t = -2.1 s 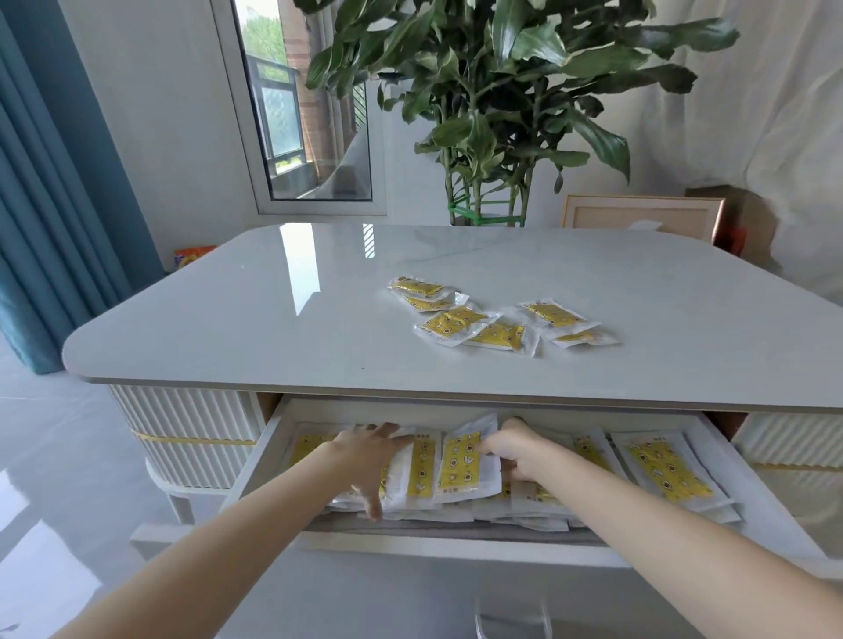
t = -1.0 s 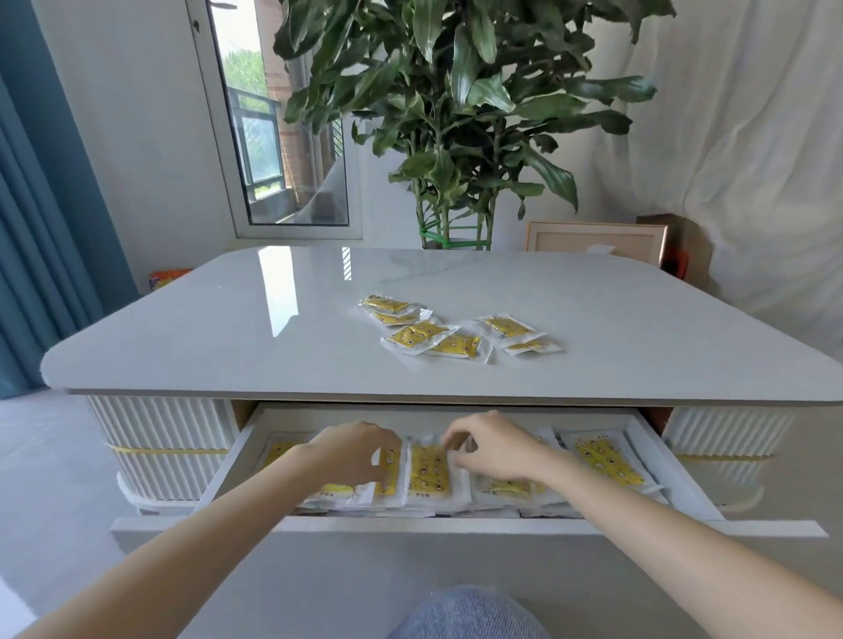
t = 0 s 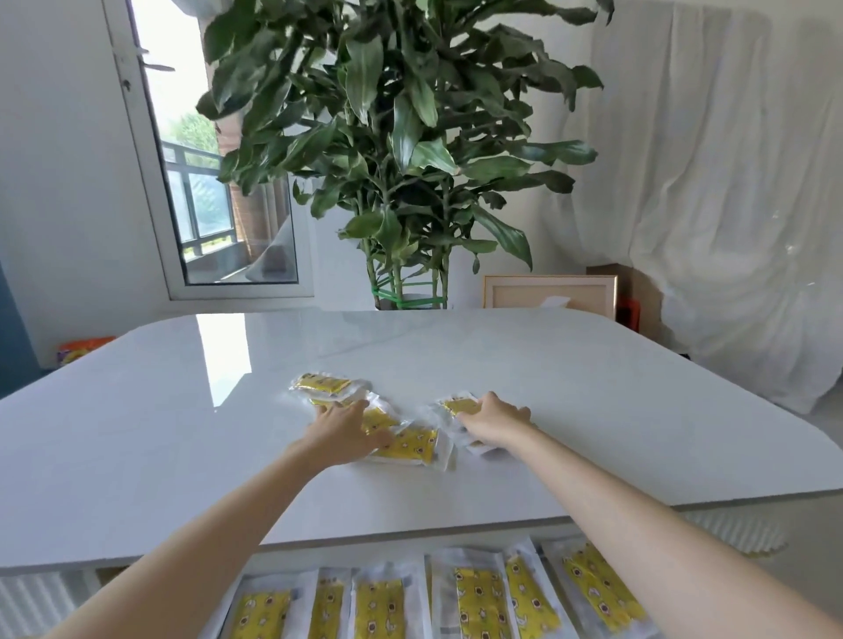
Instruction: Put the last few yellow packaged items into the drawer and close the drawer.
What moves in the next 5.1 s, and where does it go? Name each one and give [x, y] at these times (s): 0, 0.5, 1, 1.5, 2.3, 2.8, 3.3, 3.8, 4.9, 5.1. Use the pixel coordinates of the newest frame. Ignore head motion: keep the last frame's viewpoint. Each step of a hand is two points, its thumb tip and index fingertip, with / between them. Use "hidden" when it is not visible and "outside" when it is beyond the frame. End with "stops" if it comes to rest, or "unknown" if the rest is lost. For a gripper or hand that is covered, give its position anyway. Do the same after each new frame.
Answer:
yellow packet in clear wrapper: [369, 422] [367, 430] [385, 399] [398, 436] [390, 440] [377, 434] [398, 535] outside [321, 609] [274, 609]
yellow packet in clear wrapper: [411, 444] [411, 444] [411, 444] [421, 447] [406, 453] [424, 427] [470, 527] outside [371, 611] [325, 613]
yellow packet in clear wrapper: [462, 408] [460, 400] [463, 406] [465, 395] [477, 412] [518, 405] [615, 564] [629, 604] [511, 625] [432, 635]
yellow packet in clear wrapper: [485, 443] [485, 443] [485, 443] [485, 443] [485, 437] [487, 428] [570, 574] [583, 624] [583, 592] [583, 587]
left hand: [392, 432]/[368, 409] [399, 442]/[372, 387] [412, 398]/[397, 396] [429, 441]/[401, 427] [418, 442]/[394, 437] [401, 417]/[399, 428] [428, 512]/[428, 538] [421, 634]/outside [338, 599]/[340, 608] [295, 596]/[294, 602]
right hand: [462, 415]/[480, 409] [456, 428]/[481, 402] [456, 419]/[475, 406] [466, 390]/[493, 386] [467, 417]/[486, 411] [506, 400]/[510, 399] [583, 538]/[585, 547] [607, 598]/[613, 586] [518, 597]/[514, 600] [447, 611]/[447, 606]

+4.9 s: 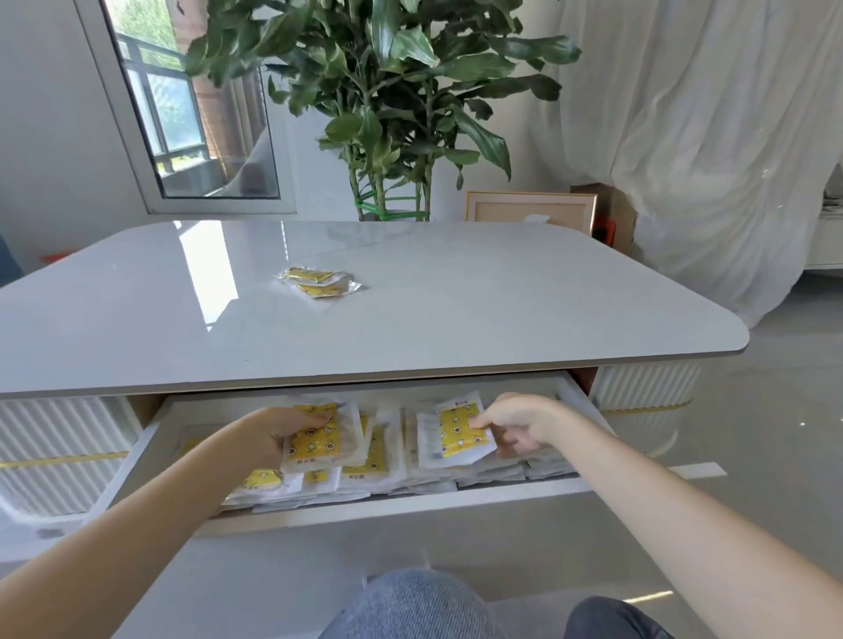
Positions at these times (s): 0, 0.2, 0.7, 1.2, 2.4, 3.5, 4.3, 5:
yellow packet in clear wrapper: [316, 433] [281, 435] [241, 441] [279, 433] [224, 468] [222, 451] stops
yellow packet in clear wrapper: [356, 435] [322, 438] [288, 444] [327, 432] [381, 440] [398, 444] [416, 446] [416, 446]
yellow packet in clear wrapper: [460, 430] [408, 436] [360, 447] [353, 452] stops
left hand: [329, 427]/[331, 433] [295, 425]/[294, 430] [251, 432]/[246, 434] [286, 421]/[288, 428] [251, 426]/[209, 403] [301, 461]/[304, 424] [263, 312]/[263, 293] [279, 291]/[281, 281]
right hand: [471, 427]/[468, 431] [415, 436]/[416, 437] [360, 442]/[376, 448] [329, 424]/[332, 433] [370, 427]/[372, 427] [385, 459]/[370, 427] [348, 308]/[342, 295] [319, 278]/[314, 279]

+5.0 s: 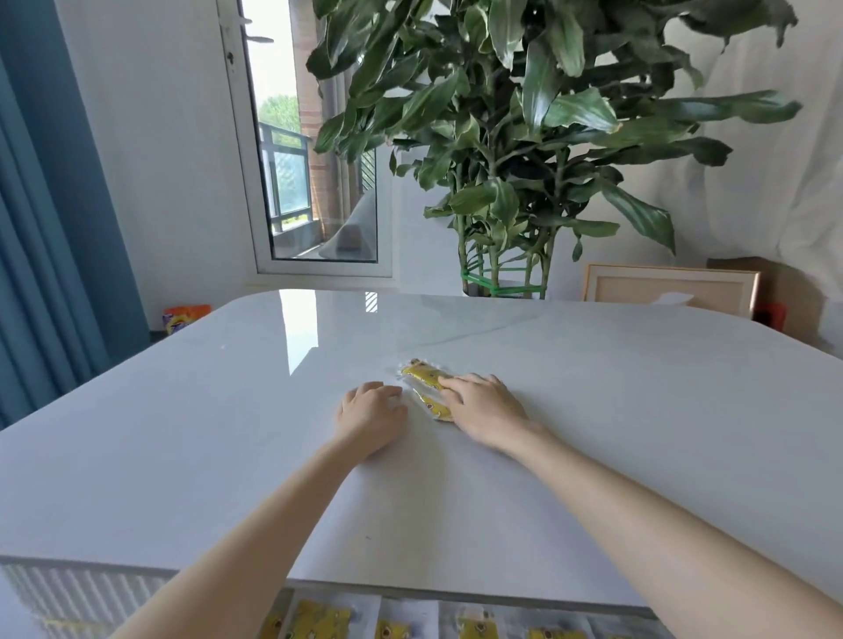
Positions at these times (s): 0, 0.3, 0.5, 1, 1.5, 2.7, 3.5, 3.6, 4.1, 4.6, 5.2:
yellow packet in clear wrapper: [424, 375] [441, 388] [444, 388] [469, 379] [512, 389] outside outside outside outside stops
yellow packet in clear wrapper: [439, 408] [439, 408] [453, 425] [454, 425] [458, 412] outside outside outside outside outside hidden
left hand: [400, 401]/[399, 383] [431, 395]/[418, 392] [450, 411]/[415, 386] [452, 427]/[425, 395] [472, 415]/[421, 401] outside outside outside outside outside/[411, 608] outside
right hand: [449, 387]/[438, 383] [462, 378]/[463, 384] [437, 384]/[470, 374] [455, 396]/[487, 374] [501, 400]/[509, 391] outside outside outside outside outside outside

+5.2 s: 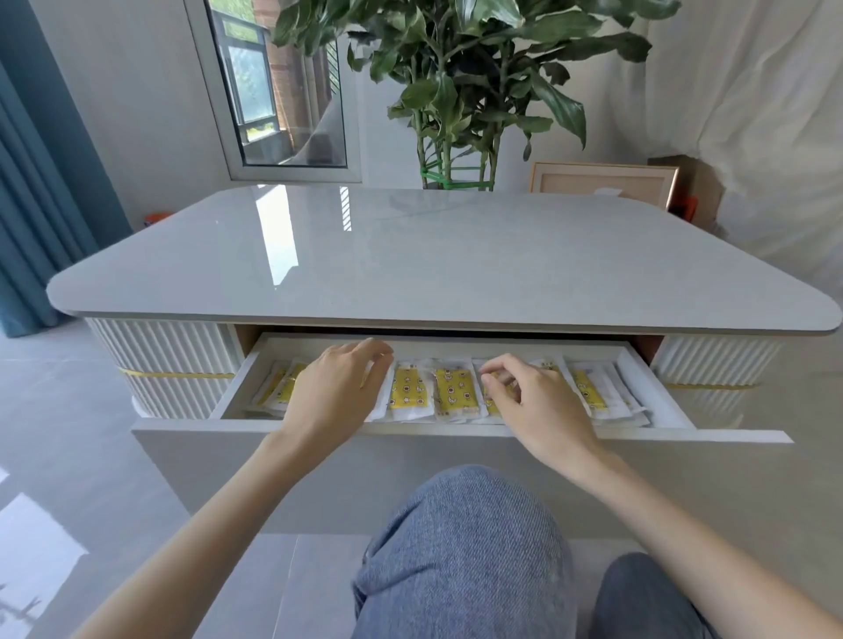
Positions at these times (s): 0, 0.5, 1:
white table drawer: [454, 428] [451, 407] [448, 383]
left hand: [386, 350]/[390, 348] [403, 423]/[397, 336] [391, 358]/[382, 304]
right hand: [487, 373]/[480, 373] [463, 418]/[479, 336] [484, 367]/[493, 310]

